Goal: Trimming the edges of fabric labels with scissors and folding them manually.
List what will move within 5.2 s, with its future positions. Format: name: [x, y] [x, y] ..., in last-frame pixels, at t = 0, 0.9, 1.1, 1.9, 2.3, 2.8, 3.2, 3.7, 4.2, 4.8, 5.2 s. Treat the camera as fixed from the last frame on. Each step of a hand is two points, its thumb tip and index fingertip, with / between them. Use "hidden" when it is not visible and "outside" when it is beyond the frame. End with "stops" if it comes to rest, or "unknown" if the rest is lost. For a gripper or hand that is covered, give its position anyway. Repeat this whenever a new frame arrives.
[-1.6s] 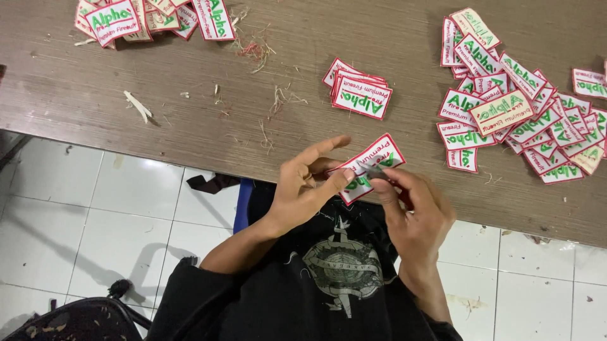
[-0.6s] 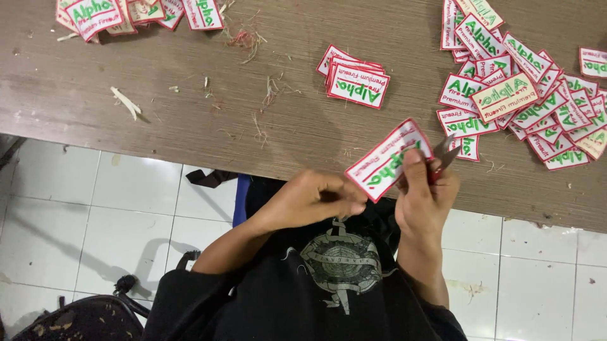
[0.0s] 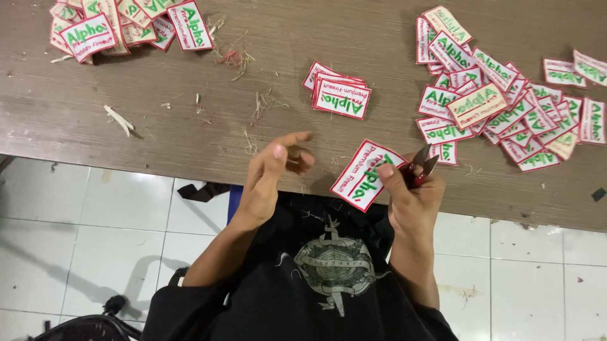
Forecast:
red-handled thread snips: [419, 169] [457, 126] [497, 108] [387, 121] [363, 158] [381, 157] [391, 151] [385, 146] [379, 160] [475, 82] [521, 104]
red-bordered Alpha label: [371, 175] [405, 96] [459, 66] [450, 73] [450, 73] [450, 73] [450, 73] [450, 73] [450, 73] [450, 73] [454, 69]
red-bordered Alpha label: [341, 99] [341, 99] [341, 99] [368, 85] [336, 139] [332, 161] [337, 168] [346, 138] [344, 140] [315, 139] [310, 137]
left hand: [279, 146]/[310, 135] [350, 212]/[354, 199] [350, 210]/[354, 194] [296, 122]/[279, 92] [328, 122]/[323, 101] [329, 159]/[327, 155] [335, 163]/[331, 162] [350, 165]/[353, 155] [334, 156]/[332, 123] [306, 140]/[306, 137] [301, 140]/[301, 135]
right hand: [381, 162]/[394, 174] [432, 119]/[427, 131] [476, 103]/[462, 101] [371, 113]/[377, 134] [345, 158]/[352, 175] [351, 162]/[358, 146] [360, 145]/[370, 158] [369, 143]/[357, 157] [348, 149]/[353, 158] [457, 76]/[462, 84] [444, 88]/[475, 71]

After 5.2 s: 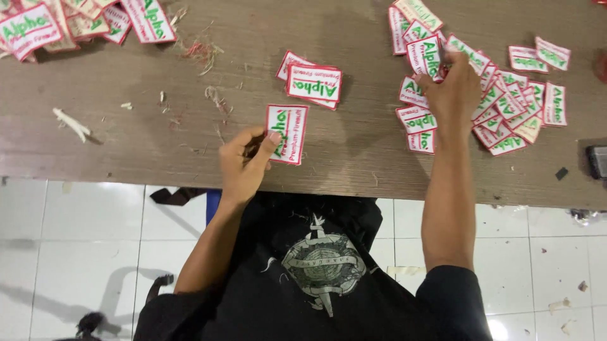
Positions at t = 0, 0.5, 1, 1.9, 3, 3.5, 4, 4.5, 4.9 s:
red-handled thread snips: [489, 93] [561, 127] outside [516, 113] [529, 96] [461, 18] [463, 17] [493, 32] [466, 25]
red-bordered Alpha label: [425, 59] hidden hidden [456, 94] [391, 120] stops
cream-backed Alpha label: [449, 96] [449, 96] [449, 96] hidden [492, 83] hidden hidden hidden hidden
cream-backed Alpha label: [418, 12] [418, 12] [418, 12] [418, 12] [418, 12] [418, 12] outside outside [432, 31]
right hand: [416, 78]/[445, 60] outside outside [483, 106]/[476, 98] [518, 90]/[504, 106] [447, 13]/[456, 28] [446, 23]/[451, 20] outside/[495, 2] [478, 17]/[471, 30]

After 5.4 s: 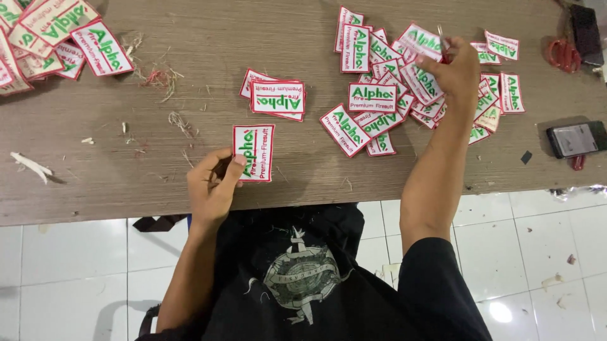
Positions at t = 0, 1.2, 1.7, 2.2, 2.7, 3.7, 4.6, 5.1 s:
red-handled thread snips: [444, 49] [484, 33] [485, 31] [463, 45] hidden hidden hidden [307, 173]
red-bordered Alpha label: [253, 152] [254, 152] [254, 152] [255, 151] [256, 151] [256, 152] [265, 158] [279, 185]
cream-backed Alpha label: [422, 43] [377, 57] stops
small bunch of Alpha labels: hidden [433, 55] [424, 41] [411, 49] [395, 86] [395, 86] hidden hidden
bunch of Alpha labels: hidden hidden hidden hidden [445, 91] [467, 63] [387, 84] [387, 84]
left hand: [241, 159]/[244, 154] [244, 157]/[245, 153] [244, 157]/[245, 151] [245, 158]/[244, 151] [247, 157]/[245, 153] [245, 157]/[248, 153] [256, 160]/[256, 154] [276, 192]/[279, 171]
right hand: [415, 62]/[446, 41] [460, 25]/[483, 25] [472, 20]/[483, 6] [437, 40]/[449, 25] [415, 129]/[436, 82] [475, 79]/[504, 77] [361, 122]/[358, 112] [283, 171]/[291, 169]

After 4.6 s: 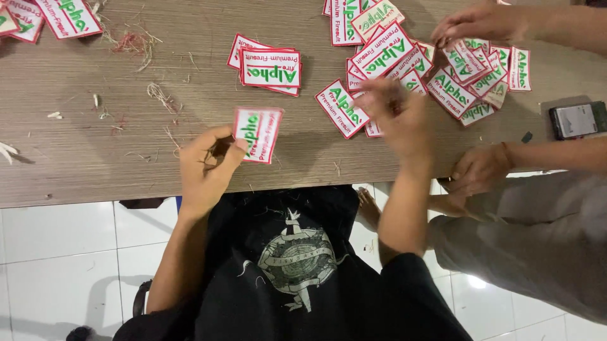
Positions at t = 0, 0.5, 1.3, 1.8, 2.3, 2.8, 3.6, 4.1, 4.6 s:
red-handled thread snips: hidden [302, 153] [330, 148] [389, 151] [330, 160] [324, 161] [328, 166] [328, 169] [374, 141]
red-bordered Alpha label: [256, 135] [272, 165] [284, 164] [339, 110] [283, 154] [288, 172] [289, 181] [291, 183] [294, 180]
left hand: [246, 138]/[245, 131] [268, 174]/[271, 151] [258, 177]/[261, 132] [256, 152]/[261, 129] [280, 159]/[280, 141] [285, 174]/[288, 147] [284, 181]/[295, 151] [287, 178]/[300, 152] [293, 178]/[301, 159]
right hand: [363, 97]/[359, 85] [276, 150]/[285, 147] [306, 143]/[306, 139] [365, 126]/[364, 124] [324, 166]/[326, 154] [308, 161]/[324, 146] [309, 162]/[322, 155] [312, 165]/[322, 158] [356, 127]/[347, 136]

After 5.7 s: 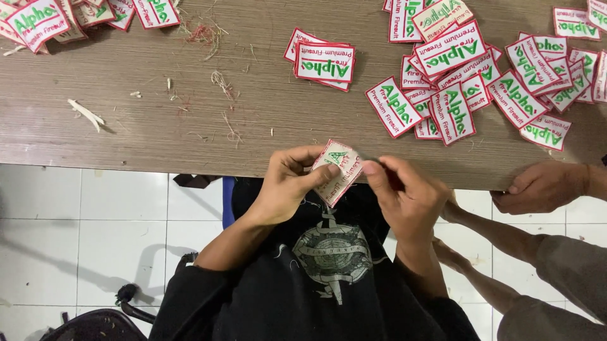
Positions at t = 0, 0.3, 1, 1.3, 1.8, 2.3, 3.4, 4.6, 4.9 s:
red-handled thread snips: [387, 174] [386, 170] [372, 166] [373, 167] [383, 166] [394, 159] [394, 168] [399, 174] [412, 164]
red-bordered Alpha label: [337, 172] [341, 168] [344, 171] [345, 177] [347, 183] [340, 151] [328, 160] [323, 160] [324, 156]
left hand: [344, 167]/[342, 150] [350, 168]/[345, 147] [351, 169]/[349, 153] [349, 170]/[348, 155] [355, 174]/[355, 157] [332, 152]/[334, 152] [338, 175]/[339, 180] [351, 167]/[329, 181] [348, 168]/[331, 173]
right hand: [367, 161]/[379, 162] [366, 166]/[386, 163] [361, 170]/[379, 168] [364, 166]/[377, 166] [346, 154]/[363, 154] [382, 160]/[380, 155] [377, 177]/[385, 161] [376, 161]/[377, 175] [378, 169]/[392, 158]

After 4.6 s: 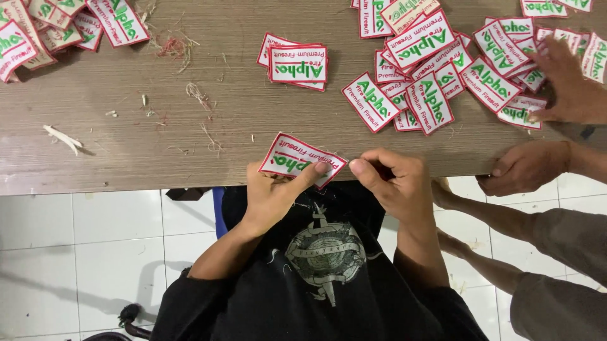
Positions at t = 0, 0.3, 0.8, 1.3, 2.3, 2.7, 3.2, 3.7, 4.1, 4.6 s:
red-handled thread snips: [377, 169] [390, 157] [385, 156] [372, 164] [380, 168] stops
left hand: [330, 166]/[310, 182] [327, 167]/[312, 174] [320, 160]/[311, 168] [324, 164]/[314, 165] [326, 163]/[320, 161] [327, 163]/[320, 162] [327, 163]/[321, 165] [326, 164]/[319, 164] [331, 164]/[324, 164] [333, 170]/[324, 163]
right hand: [354, 158]/[357, 171] [358, 165]/[371, 153] [372, 147]/[365, 148] [357, 155]/[362, 173] [358, 152]/[364, 172] [359, 152]/[365, 172] [360, 154]/[366, 173] [361, 154]/[369, 175] [363, 150]/[372, 176] [356, 154]/[365, 172]

